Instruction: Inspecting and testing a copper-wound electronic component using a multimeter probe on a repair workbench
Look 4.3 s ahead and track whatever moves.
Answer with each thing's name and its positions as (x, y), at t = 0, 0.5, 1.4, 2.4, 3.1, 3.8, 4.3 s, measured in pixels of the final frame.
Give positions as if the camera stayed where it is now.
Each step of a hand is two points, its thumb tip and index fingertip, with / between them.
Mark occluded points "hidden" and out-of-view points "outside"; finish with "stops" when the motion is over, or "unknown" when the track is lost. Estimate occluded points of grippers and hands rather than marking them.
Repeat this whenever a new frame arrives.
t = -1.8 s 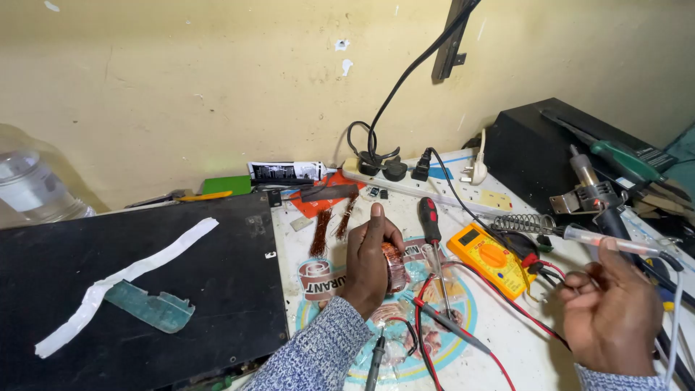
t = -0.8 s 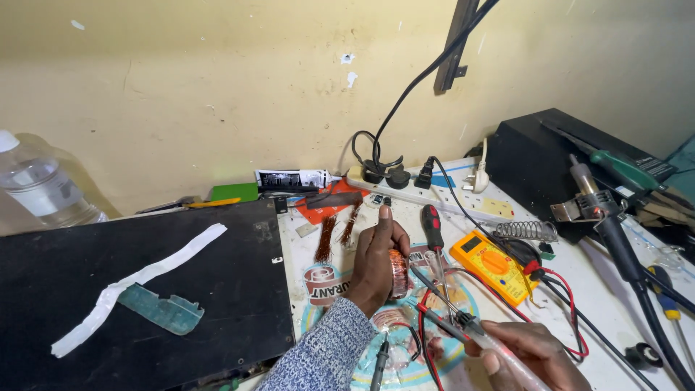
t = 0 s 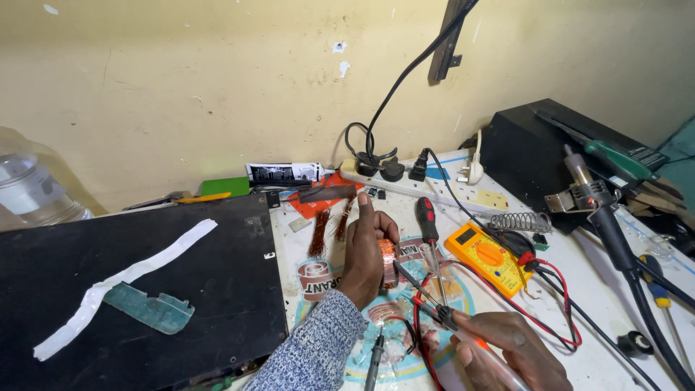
clear-handled soldering iron: (465, 335) (455, 330) (445, 322) (438, 325) (435, 319) (662, 275) (599, 238)
left hand: (361, 195)/(399, 244) (355, 193)/(395, 236) (350, 192)/(391, 232) (348, 193)/(387, 227) (348, 192)/(387, 228) stops
right hand: (464, 336)/(459, 314) (456, 343)/(450, 318) (449, 345)/(442, 317) (438, 366)/(432, 329) (441, 357)/(440, 322) (659, 249)/(633, 267) (602, 240)/(578, 248)

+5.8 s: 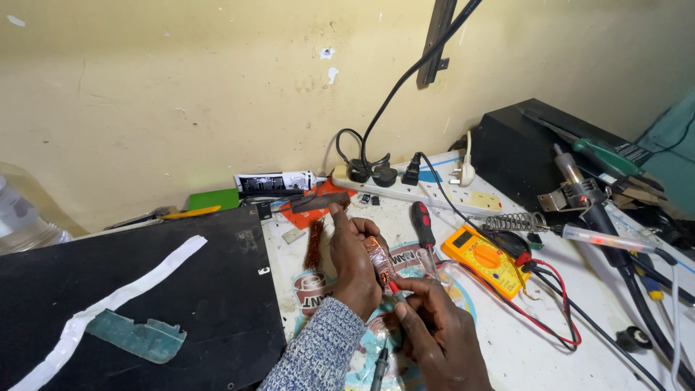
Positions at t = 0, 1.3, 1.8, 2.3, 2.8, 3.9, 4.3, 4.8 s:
copper wire coil: (379, 262) (385, 264) (380, 262) (374, 262) (380, 263) (399, 258) (406, 254) (382, 252)
red and grey multimeter probe: (399, 298) (411, 293) (417, 294) (422, 292) (418, 295) (462, 280) (439, 309) (471, 274)
left hand: (333, 207)/(373, 231) (341, 208)/(374, 246) (339, 210)/(375, 245) (323, 211)/(369, 240) (338, 211)/(381, 243) (408, 235)/(403, 233) (401, 230)/(397, 234) (366, 223)/(380, 220)
right hand: (400, 303)/(392, 287) (402, 303)/(400, 294) (401, 298)/(402, 292) (402, 295)/(402, 289) (396, 300)/(395, 288) (428, 293)/(425, 295) (414, 324)/(412, 318) (418, 275)/(412, 264)

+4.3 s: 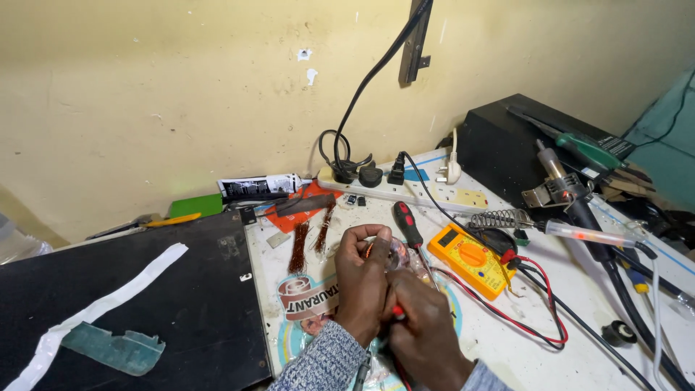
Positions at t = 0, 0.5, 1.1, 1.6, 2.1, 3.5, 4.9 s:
copper wire coil: (391, 254) (367, 252) (363, 260) (366, 264) (364, 262) (366, 264) (367, 268)
red and grey multimeter probe: (399, 315) (433, 281) (381, 291) (382, 289) (384, 290) (382, 289) (387, 292)
left hand: (385, 230)/(382, 234) (351, 223)/(365, 220) (336, 206)/(359, 239) (337, 206)/(363, 246) (331, 207)/(359, 241) (333, 211)/(363, 248) (338, 212)/(367, 252)
right hand: (398, 325)/(396, 319) (401, 275)/(396, 264) (381, 295)/(374, 283) (380, 290)/(376, 286) (387, 289)/(379, 292) (385, 290)/(384, 289) (387, 295)/(389, 293)

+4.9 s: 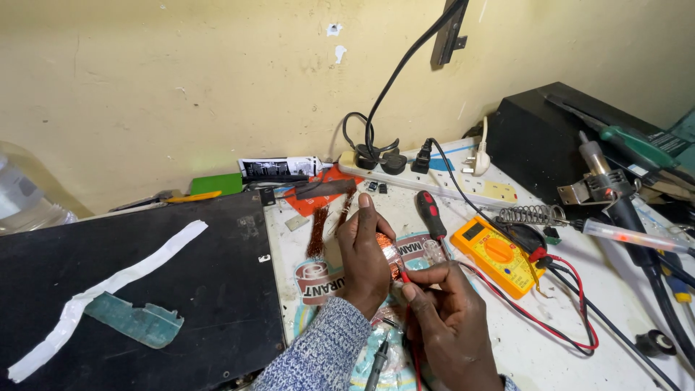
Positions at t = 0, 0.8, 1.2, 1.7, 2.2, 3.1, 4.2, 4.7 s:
copper wire coil: (389, 257) (388, 257) (399, 256) (392, 255) (386, 253) (384, 255) (396, 259) (403, 260)
red and grey multimeter probe: (407, 283) (432, 282) (436, 281) (409, 286) (428, 275) (404, 284) (431, 277) (436, 277)
left hand: (362, 197)/(389, 241) (351, 197)/(387, 238) (372, 198)/(395, 239) (350, 196)/(381, 232) (349, 191)/(376, 232) (349, 193)/(379, 236) (373, 198)/(384, 240) (380, 201)/(388, 243)
right hand: (408, 286)/(409, 284) (405, 275)/(412, 260) (415, 270)/(415, 268) (393, 286)/(394, 281) (428, 276)/(407, 263) (405, 285)/(409, 280) (408, 269)/(407, 272) (415, 266)/(413, 275)

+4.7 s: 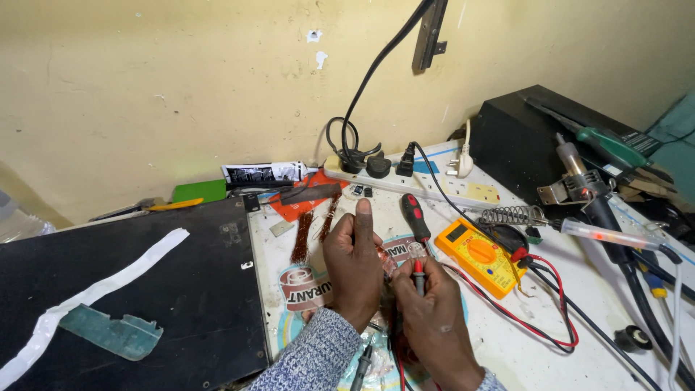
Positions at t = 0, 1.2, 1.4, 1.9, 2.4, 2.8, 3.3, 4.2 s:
copper wire coil: (386, 264) (399, 252) (388, 238) (377, 248) (383, 269) (395, 284) stops
clear-handled soldering iron: (591, 231) (591, 231) (591, 231) (591, 231) (557, 280) (525, 326) (511, 327) (509, 333)
red and grey multimeter probe: (419, 280) (447, 260) (407, 297) (532, 267) (566, 310) (598, 350) (584, 344) (580, 352)
left hand: (362, 205)/(371, 247) (417, 236)/(414, 236) (396, 218)/(387, 219) (348, 201)/(371, 223) (363, 199)/(385, 247) (389, 207)/(401, 262) stops
right hand: (398, 269)/(396, 279) (418, 254)/(423, 263) (378, 294)/(382, 302) (492, 237)/(503, 266) (648, 304)/(662, 323) (540, 332)/(531, 312) (529, 331)/(524, 311) (527, 342)/(519, 321)

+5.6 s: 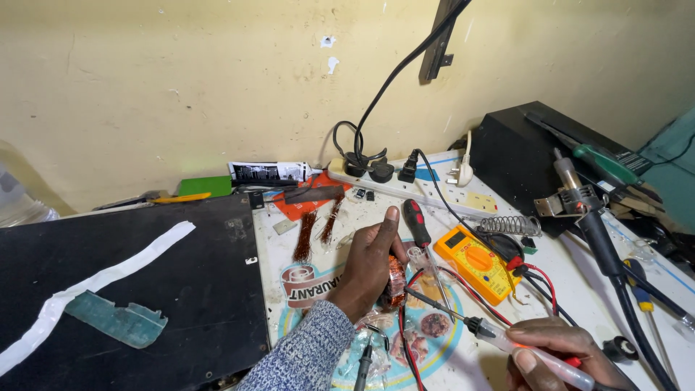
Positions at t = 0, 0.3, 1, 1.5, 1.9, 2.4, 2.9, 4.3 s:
copper wire coil: (395, 282) (394, 281) (390, 273) (387, 267) (385, 265) (387, 267) (392, 272) (391, 272)
clear-handled soldering iron: (506, 341) (503, 346) (633, 259) (579, 241) stops
red and grey multimeter probe: (572, 362) (569, 362) (618, 329) (532, 319) (411, 315) (410, 324) (411, 332) (406, 333)
left hand: (392, 208)/(400, 261) (388, 207)/(399, 260) (374, 201)/(392, 250) (370, 199)/(381, 245) (369, 200)/(377, 242) (376, 203)/(378, 243) (383, 209)/(376, 246) (357, 210)/(382, 255)
right hand: (523, 352)/(515, 333) (520, 352)/(512, 337) (655, 245)/(638, 251) (565, 290)/(539, 264) (408, 292)/(402, 278) (407, 292)/(401, 280) (406, 296)/(403, 288) (401, 288)/(410, 301)

